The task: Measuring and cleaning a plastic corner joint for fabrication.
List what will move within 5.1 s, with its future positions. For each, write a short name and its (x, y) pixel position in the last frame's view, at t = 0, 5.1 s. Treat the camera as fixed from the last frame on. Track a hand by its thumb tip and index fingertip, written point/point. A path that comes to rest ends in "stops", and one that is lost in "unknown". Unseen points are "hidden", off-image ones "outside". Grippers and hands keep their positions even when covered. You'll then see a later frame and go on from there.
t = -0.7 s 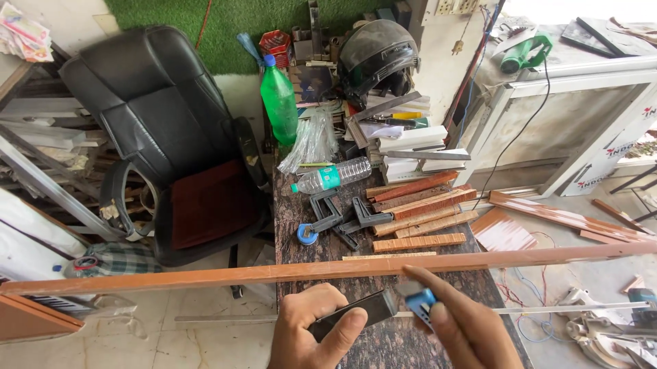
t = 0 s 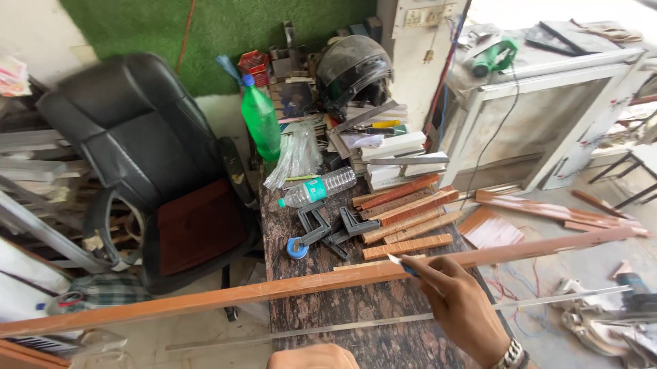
blue utility knife: (411, 269) (509, 273)
right hand: (422, 293)/(403, 263) (472, 278)/(467, 250)

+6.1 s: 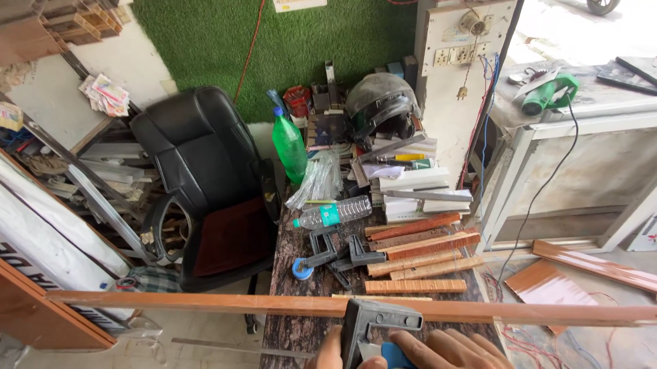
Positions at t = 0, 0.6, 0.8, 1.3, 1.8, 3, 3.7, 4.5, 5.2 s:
black L-shaped plastic corner joint: (370, 318) (366, 341) (369, 354) (356, 344) (352, 318) (362, 314) (368, 337) (376, 342) outside
blue utility knife: (395, 357) (407, 361) (409, 367) (396, 356) (393, 332) (407, 331) (389, 365) (429, 364) (457, 318)
left hand: (373, 364)/(362, 339) (387, 364)/(365, 359) outside outside (373, 344)/(358, 353) (366, 335)/(363, 348) outside/(365, 355) outside/(369, 350) outside
right hand: (412, 365)/(401, 333) outside/(404, 339) outside/(410, 346) outside/(393, 340) (395, 349)/(395, 308) (400, 343)/(406, 318) outside/(397, 352) (432, 359)/(425, 338) (449, 318)/(441, 323)

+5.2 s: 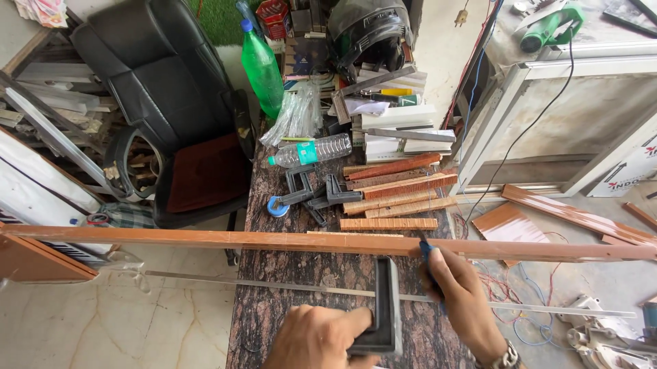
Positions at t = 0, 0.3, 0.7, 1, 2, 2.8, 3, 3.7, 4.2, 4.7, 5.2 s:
black L-shaped plastic corner joint: (384, 320) (384, 294) (320, 314) (316, 318) (326, 317) (322, 320) (326, 320) (323, 252) (330, 253) (325, 226) (317, 216)
blue utility knife: (429, 256) (431, 284) (427, 315) (356, 294) (351, 300) (366, 291) (362, 297) (377, 281) (337, 298) (334, 282) (337, 281)
left hand: (377, 347)/(361, 340) (381, 349)/(357, 312) (305, 265)/(329, 274) (293, 254)/(337, 279) (316, 255)/(355, 265) (330, 245)/(365, 269) (338, 245)/(370, 270) (313, 225)/(322, 199) (324, 253)/(313, 211) (322, 235)/(299, 195) (313, 226)/(289, 187)
right hand: (421, 257)/(412, 260) (397, 285)/(391, 263) (420, 318)/(393, 296) (367, 292)/(357, 283) (370, 298)/(367, 284) (376, 287)/(381, 261) (372, 295)/(380, 271) (379, 283)/(378, 259) (332, 311)/(329, 287) (345, 285)/(328, 268) (325, 290)/(333, 247)

